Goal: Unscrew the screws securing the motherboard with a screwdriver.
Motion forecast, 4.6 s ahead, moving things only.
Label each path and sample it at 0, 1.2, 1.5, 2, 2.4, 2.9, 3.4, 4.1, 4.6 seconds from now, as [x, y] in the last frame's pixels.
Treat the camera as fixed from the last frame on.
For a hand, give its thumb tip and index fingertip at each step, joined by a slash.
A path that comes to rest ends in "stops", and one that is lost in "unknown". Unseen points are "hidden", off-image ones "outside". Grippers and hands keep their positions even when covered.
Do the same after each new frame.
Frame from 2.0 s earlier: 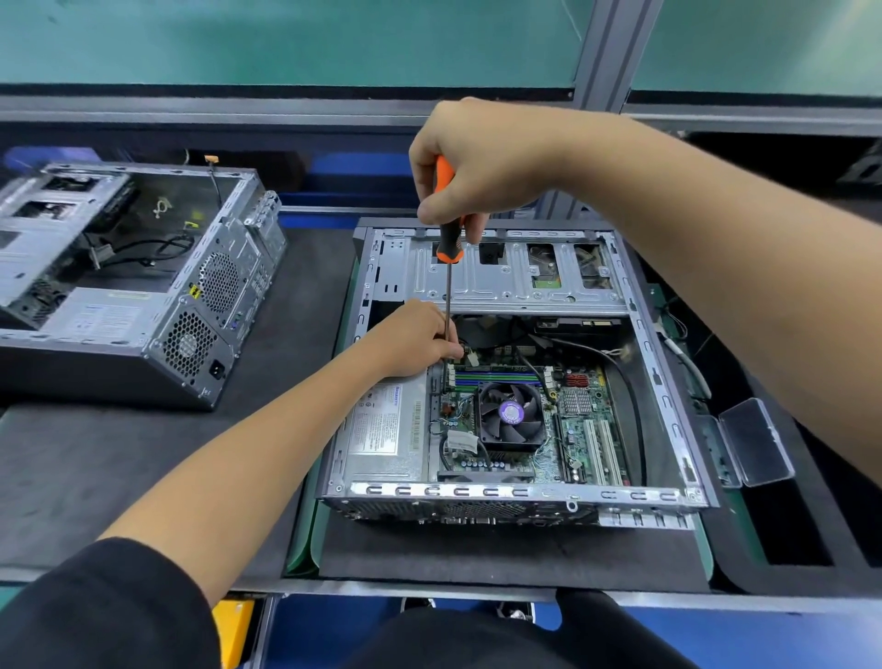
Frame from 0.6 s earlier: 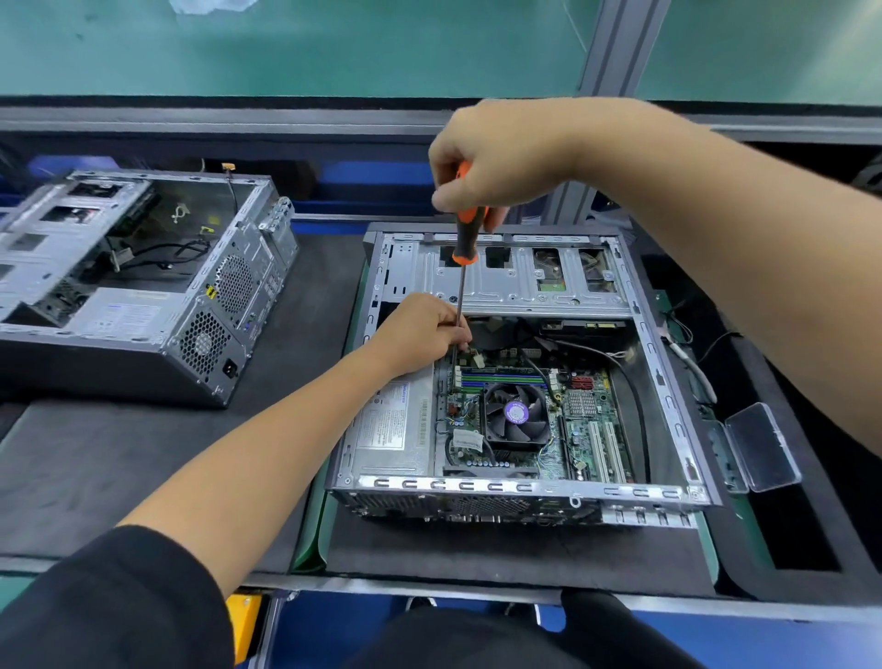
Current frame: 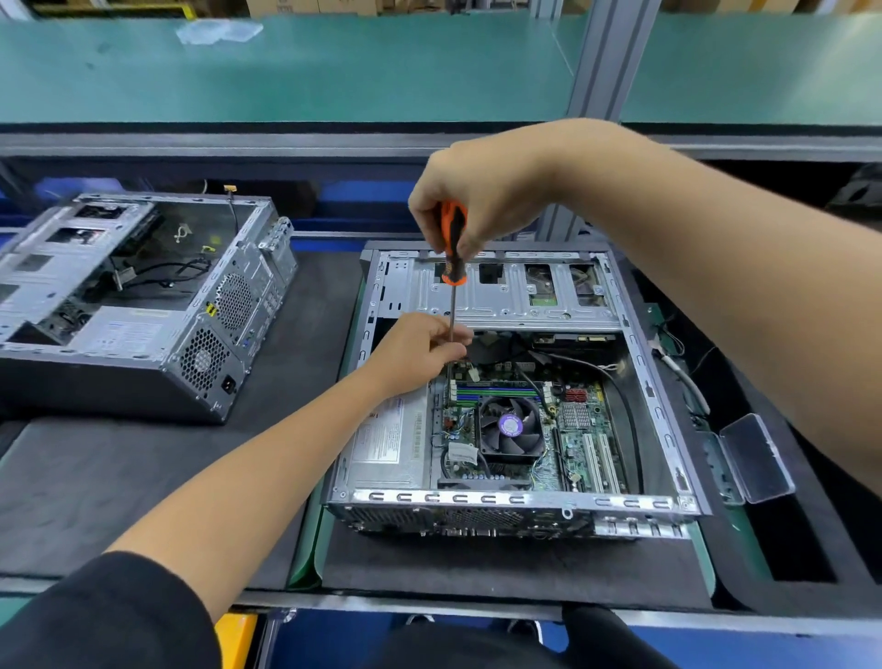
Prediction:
left hand: [462, 345]/[467, 348] [463, 347]/[451, 352] [466, 350]/[463, 361] [472, 347]/[461, 361] [456, 348]/[455, 362] [468, 342]/[436, 358] [460, 340]/[461, 356] [464, 342]/[467, 344] [468, 346]/[461, 352]
right hand: [460, 254]/[442, 250] [422, 236]/[449, 235] [462, 264]/[452, 256] [426, 214]/[459, 219] [449, 267]/[437, 235] [422, 214]/[462, 215] [444, 258]/[436, 225] [457, 247]/[430, 224] [411, 211]/[452, 213]

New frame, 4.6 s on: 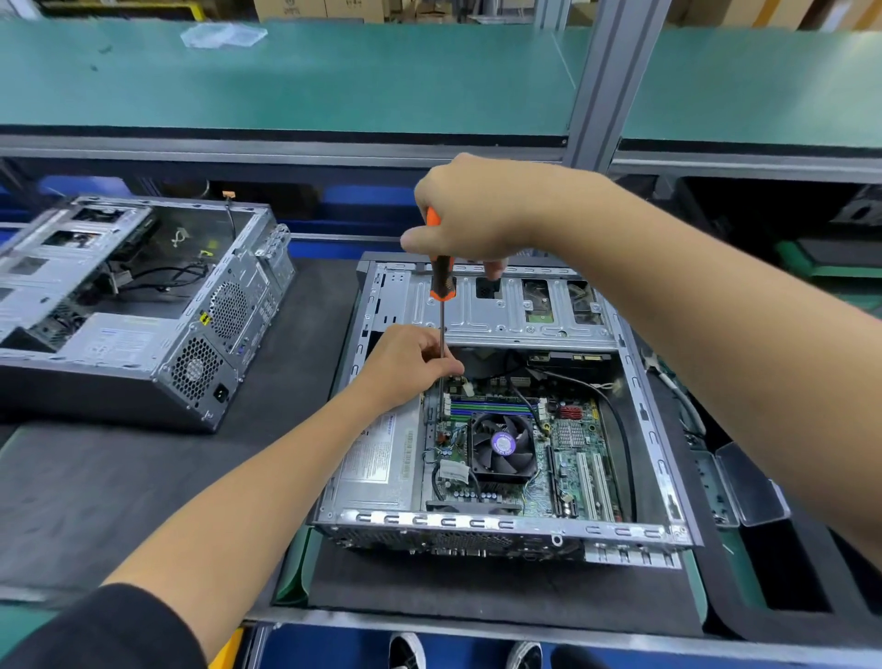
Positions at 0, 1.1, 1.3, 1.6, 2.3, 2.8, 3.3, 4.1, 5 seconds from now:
orange and black screwdriver: [442, 295] [449, 301] [454, 299] [448, 304] [444, 294] [445, 288] [479, 243] [523, 223] [852, 137]
left hand: [461, 363]/[454, 370] [453, 362]/[457, 382] [462, 364]/[448, 375] [466, 368]/[436, 375] [464, 356]/[430, 372] [461, 355]/[430, 370] [465, 401]/[457, 387] [450, 404]/[450, 405] [649, 374]/[634, 379]
right hand: [404, 231]/[446, 233] [452, 273]/[419, 259] [406, 242]/[459, 239] [446, 280]/[421, 261] [417, 256]/[456, 234] [414, 248]/[457, 241] [467, 183]/[508, 180] [535, 151]/[565, 163] outside

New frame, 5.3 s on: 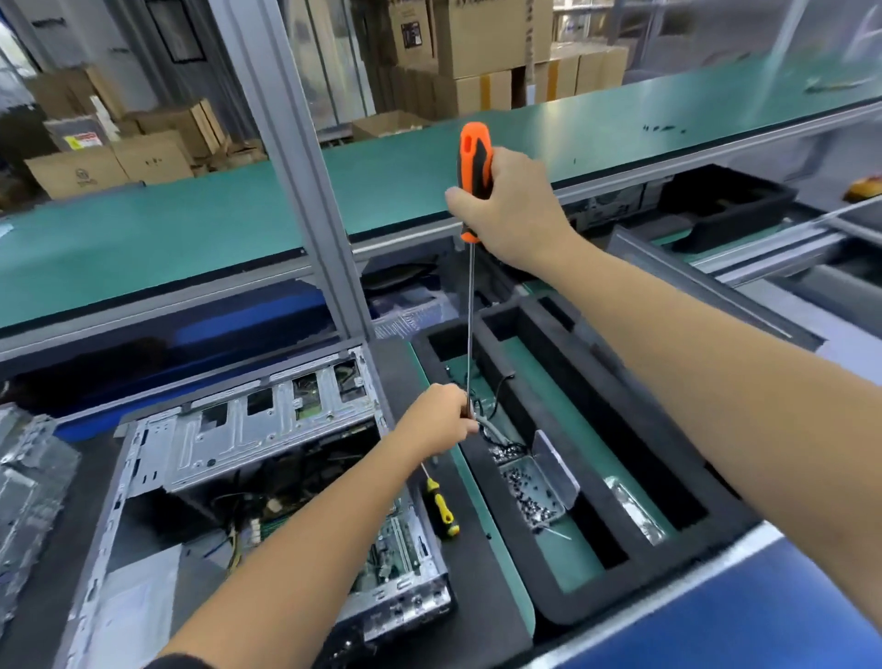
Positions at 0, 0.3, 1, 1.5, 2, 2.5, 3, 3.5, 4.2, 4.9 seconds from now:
orange and black screwdriver: [471, 241] [508, 275] [502, 273] [318, 212] [251, 333] [291, 382] [302, 397] [306, 402] stops
left hand: [475, 423]/[456, 427] [516, 449]/[497, 447] [526, 437]/[513, 439] [396, 421]/[387, 428] [324, 487]/[315, 496] [327, 493]/[339, 498] [328, 494]/[348, 485] [354, 486]/[357, 486] stops
right hand: [451, 189]/[484, 193] [491, 229]/[527, 230] [482, 229]/[514, 226] [258, 149]/[290, 161] [183, 307]/[213, 290] [260, 350]/[290, 337] [272, 365]/[299, 355] [273, 372]/[299, 361] [271, 373]/[297, 361] [271, 381]/[294, 365]

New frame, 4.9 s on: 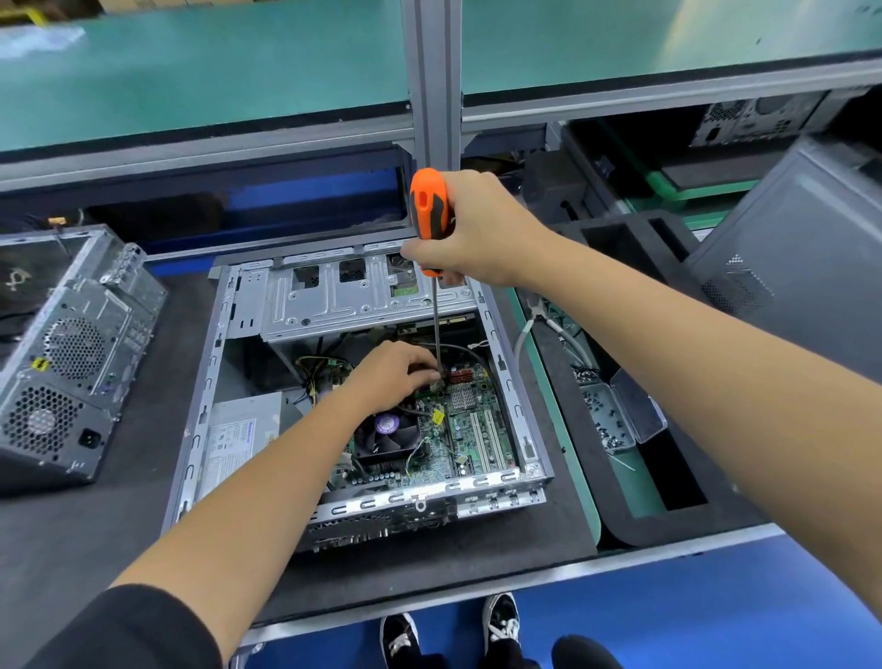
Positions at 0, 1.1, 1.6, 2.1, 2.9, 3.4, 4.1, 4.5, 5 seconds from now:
left hand: [438, 371]/[439, 372] [448, 362]/[423, 379] [434, 343]/[442, 352] [449, 336]/[432, 347] [433, 318]/[441, 327] [456, 321]/[422, 329] [420, 313]/[439, 320] [430, 320]/[421, 324] [444, 319]/[418, 323]
right hand: [403, 241]/[432, 226] [401, 240]/[396, 232] [386, 243]/[394, 235] [409, 242]/[437, 232] [383, 193]/[407, 199] [373, 229]/[438, 225] [385, 219]/[393, 219] [354, 227]/[409, 208] [429, 256]/[422, 248]

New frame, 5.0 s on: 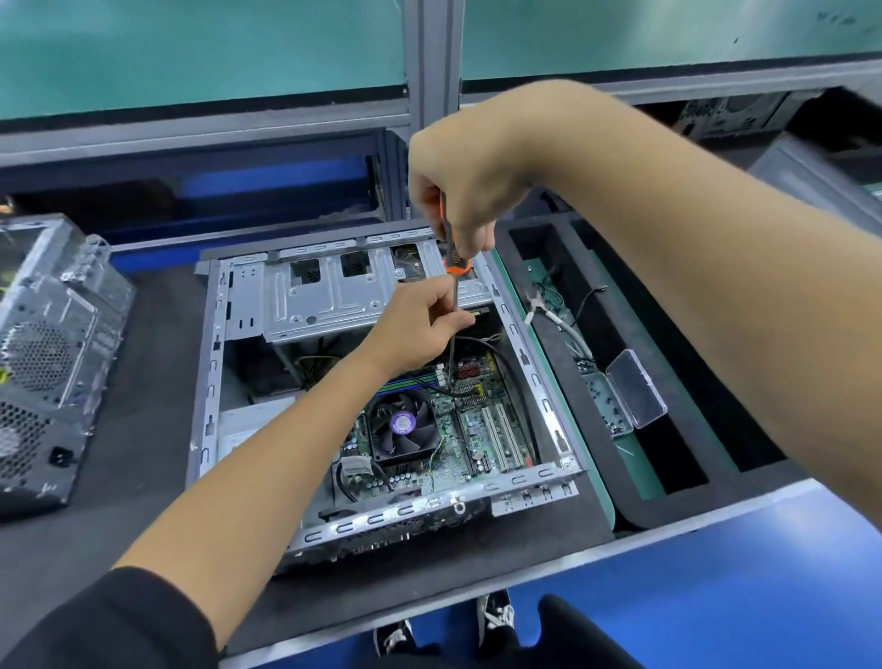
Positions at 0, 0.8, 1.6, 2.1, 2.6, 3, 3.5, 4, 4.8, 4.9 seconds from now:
orange and black screwdriver: [458, 269] [454, 264] [446, 268] [441, 270] [464, 250] [474, 245] [461, 227] [508, 153] outside [855, 126]
left hand: [465, 315]/[439, 319] [460, 306]/[465, 322] [464, 320]/[455, 330] [457, 345]/[443, 353] [435, 366]/[441, 364] [442, 369]/[449, 364] [457, 377]/[451, 381] [459, 348]/[461, 355] [613, 342]/[607, 341] [629, 357]/[619, 354]
right hand: [469, 249]/[461, 241] [426, 215]/[443, 219] [427, 233]/[423, 203] [400, 229]/[422, 199] [437, 199]/[472, 183] [448, 193]/[485, 175] [457, 163]/[486, 147] [524, 46]/[571, 40] outside outside

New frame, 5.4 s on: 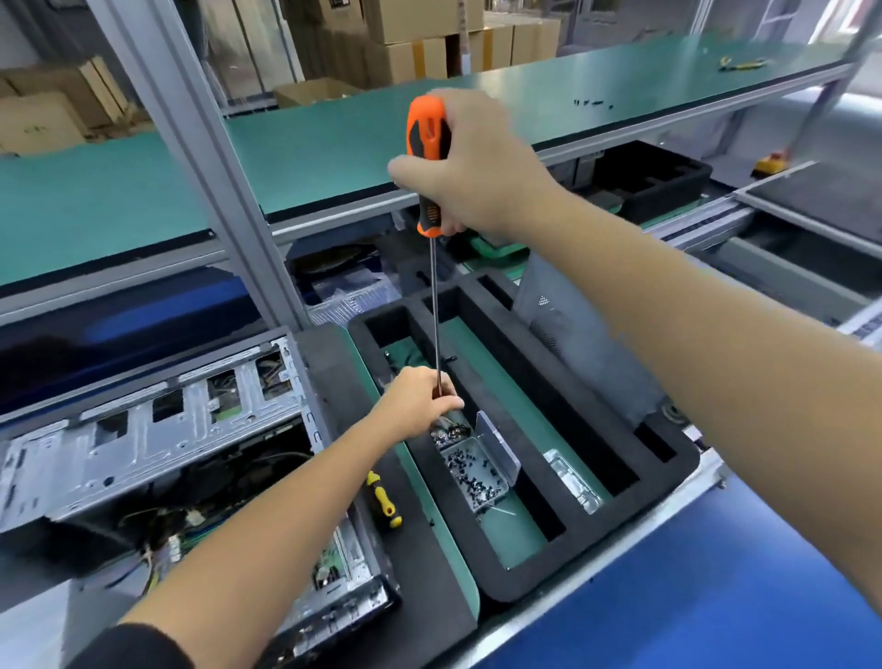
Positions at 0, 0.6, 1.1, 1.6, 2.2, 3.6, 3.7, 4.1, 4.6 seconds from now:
orange and black screwdriver: [431, 234] [134, 269] [178, 374] [236, 388] [231, 389] [243, 382] [241, 382] [256, 384] [257, 381]
left hand: [460, 399]/[450, 406] [266, 446]/[247, 474] [292, 468]/[298, 466] [310, 475]/[323, 463] [331, 478]/[329, 483] [282, 468]/[277, 479] [269, 422]/[269, 410] [281, 398]/[293, 415] [290, 398]/[298, 415]
right hand: [397, 158]/[431, 152] outside/[17, 172] [133, 320]/[160, 315] [195, 341]/[230, 335] [197, 344]/[218, 341] [250, 359]/[220, 367] [249, 360]/[217, 369] [169, 356]/[233, 338] [201, 356]/[229, 338]

